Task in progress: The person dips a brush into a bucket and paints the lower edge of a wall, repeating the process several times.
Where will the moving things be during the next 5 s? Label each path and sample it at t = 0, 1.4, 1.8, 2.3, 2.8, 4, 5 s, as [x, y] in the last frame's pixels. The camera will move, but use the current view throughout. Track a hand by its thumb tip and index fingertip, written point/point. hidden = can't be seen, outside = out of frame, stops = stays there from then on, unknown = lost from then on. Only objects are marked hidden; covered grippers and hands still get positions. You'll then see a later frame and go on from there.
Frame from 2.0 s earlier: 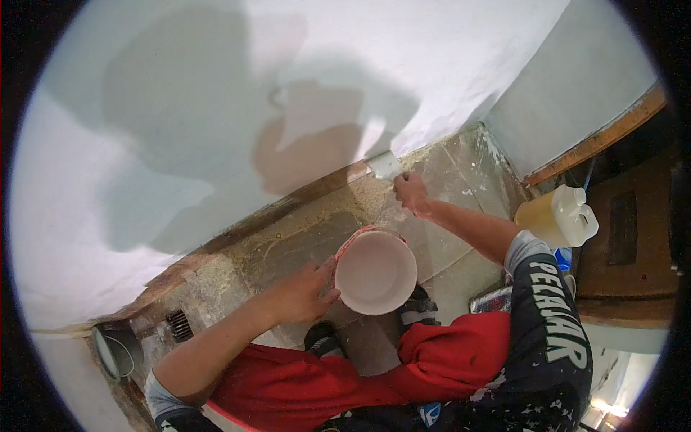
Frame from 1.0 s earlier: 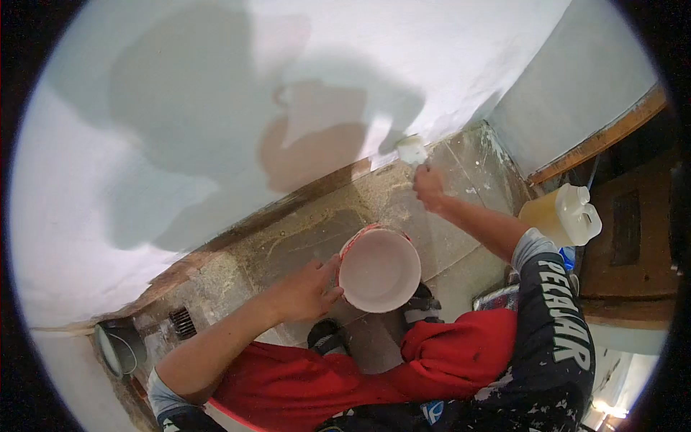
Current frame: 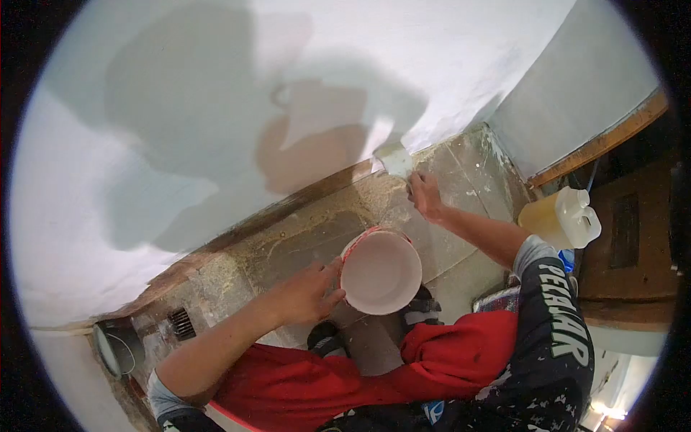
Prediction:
wide white paintbrush: [397, 162] [395, 164] [400, 173] [415, 149] [423, 184] [341, 300] hidden
white and red paint bucket: [380, 271] [380, 270] [380, 269] [383, 267] [388, 264] [323, 301] [328, 298]
left hand: [341, 292]/[338, 259] [340, 291]/[335, 257] [341, 289]/[337, 256] [350, 285]/[341, 258] [364, 253]/[354, 255] [286, 271]/[288, 273] [277, 281]/[283, 285]
right hand: [408, 173]/[407, 184] [404, 176]/[403, 186] [412, 177]/[410, 186] [426, 162]/[424, 171] [442, 193]/[438, 200] [359, 302]/[368, 286] [343, 317]/[339, 311]

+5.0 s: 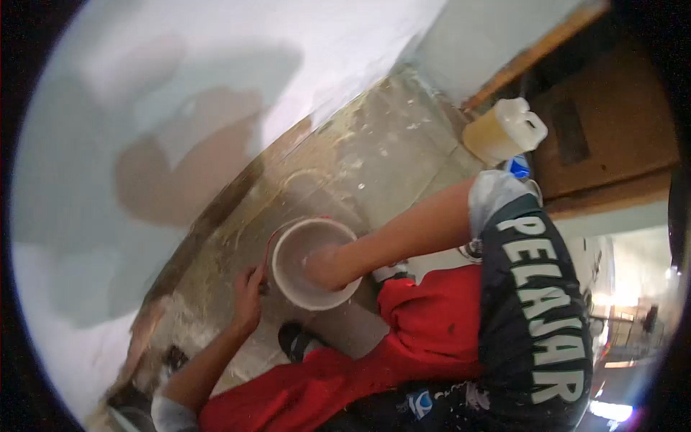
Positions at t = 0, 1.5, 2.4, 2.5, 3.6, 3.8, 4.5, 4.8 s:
wide white paintbrush: hidden [315, 273] [314, 262] [312, 263] [308, 263] [305, 262] [310, 269] [321, 263]
left hand: [257, 264]/[264, 268] [267, 272]/[273, 281] [263, 261]/[268, 266] stops
right hand: [335, 277]/[329, 274] [341, 278]/[322, 264] [339, 266]/[318, 262] [337, 265]/[317, 261] [329, 265]/[309, 261] [328, 263]/[309, 258] [328, 264]/[311, 253] [340, 247]/[348, 245]

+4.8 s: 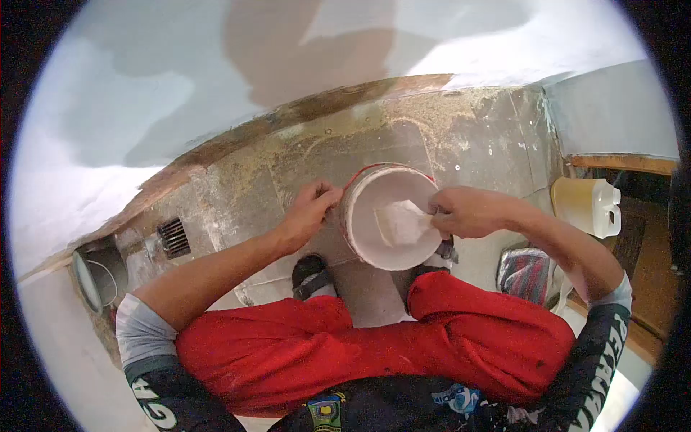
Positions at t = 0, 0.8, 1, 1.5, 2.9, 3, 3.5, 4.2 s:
wide white paintbrush: [406, 221] [460, 123] [449, 115] [449, 110] [444, 110] [445, 109] [444, 104] [457, 100]
left hand: [339, 188]/[337, 195] [299, 233]/[298, 204] [290, 198]/[282, 176] [305, 175]/[293, 163] [303, 180]/[288, 163] [305, 179]/[290, 163] [302, 180]/[287, 166] [297, 181]/[282, 165]
right hand: [437, 217]/[441, 219] [475, 140]/[466, 147] [457, 132]/[454, 138] [457, 121]/[462, 122] [451, 122]/[455, 125] [451, 121]/[454, 124] [450, 117]/[454, 120] [467, 113]/[470, 117]

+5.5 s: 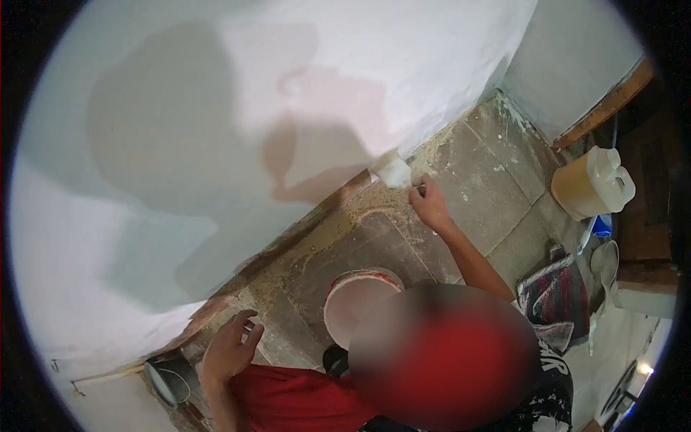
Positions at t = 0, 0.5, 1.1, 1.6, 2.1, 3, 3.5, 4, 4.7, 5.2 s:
wide white paintbrush: [394, 172] [400, 155] [397, 192] [390, 193] [379, 200] [376, 197] [378, 203] [375, 201] [374, 202] [384, 213]
right hand: [409, 184]/[414, 184] [415, 174]/[420, 171] [409, 202]/[413, 197] [401, 201]/[406, 197] [388, 209]/[395, 205] [386, 208]/[392, 205] [389, 210]/[395, 207] [386, 210]/[392, 206] [385, 213]/[391, 209] [393, 222]/[400, 215]

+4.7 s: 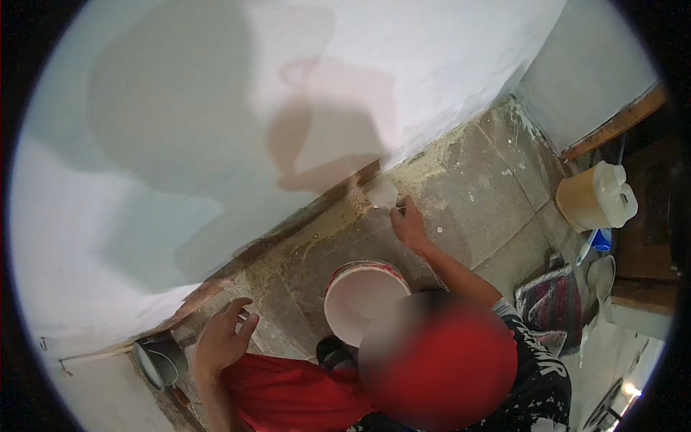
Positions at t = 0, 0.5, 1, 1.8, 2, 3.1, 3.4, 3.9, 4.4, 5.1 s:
wide white paintbrush: [382, 194] [392, 206] [388, 197] [383, 197] [380, 190] [347, 314] [362, 296] [364, 294] [364, 310] [390, 310]
left hand: [254, 314]/[248, 300] [255, 316]/[248, 302] [250, 317]/[245, 301] [255, 318]/[247, 303] [255, 317]/[247, 304] [256, 371]/[246, 342] [244, 377]/[234, 348] [251, 383]/[243, 354] [256, 382]/[247, 351] [258, 375]/[248, 349]
right hand: [392, 206]/[399, 203] [401, 215]/[407, 209] [401, 202]/[400, 216] [394, 204]/[395, 216] [390, 199]/[391, 213] [372, 314]/[370, 306] [380, 307]/[366, 297] [378, 306]/[371, 296] [375, 306]/[383, 299] [413, 295]/[417, 307]

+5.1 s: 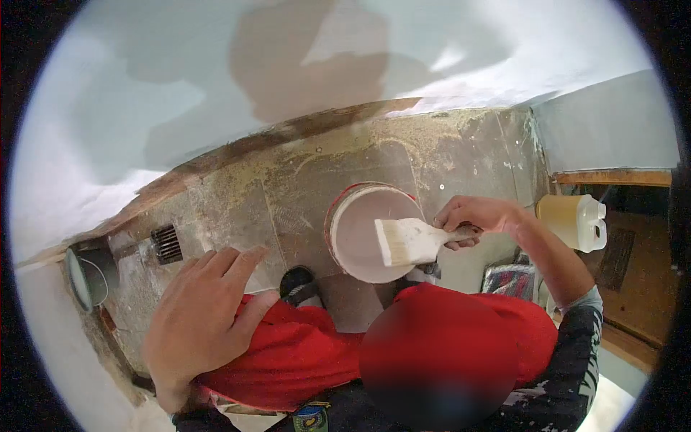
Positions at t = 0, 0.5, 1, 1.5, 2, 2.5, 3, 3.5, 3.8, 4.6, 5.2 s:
wide white paintbrush: [415, 241] [431, 153] [406, 136] [404, 133] [407, 129] [403, 131] [409, 130] [422, 119] [419, 112] [409, 131] [411, 133]
left hand: [266, 295]/[253, 254] [266, 273]/[259, 233] [273, 252]/[265, 221] unknown
right hand: [447, 228]/[443, 243] [453, 165]/[448, 177] [414, 148]/[410, 160] [410, 146]/[406, 156] [412, 143]/[407, 154] [409, 144]/[404, 154] [415, 142]/[409, 153] [430, 139]/[425, 152] [427, 130]/[423, 143] [415, 147]/[410, 157] [416, 146]/[413, 155]

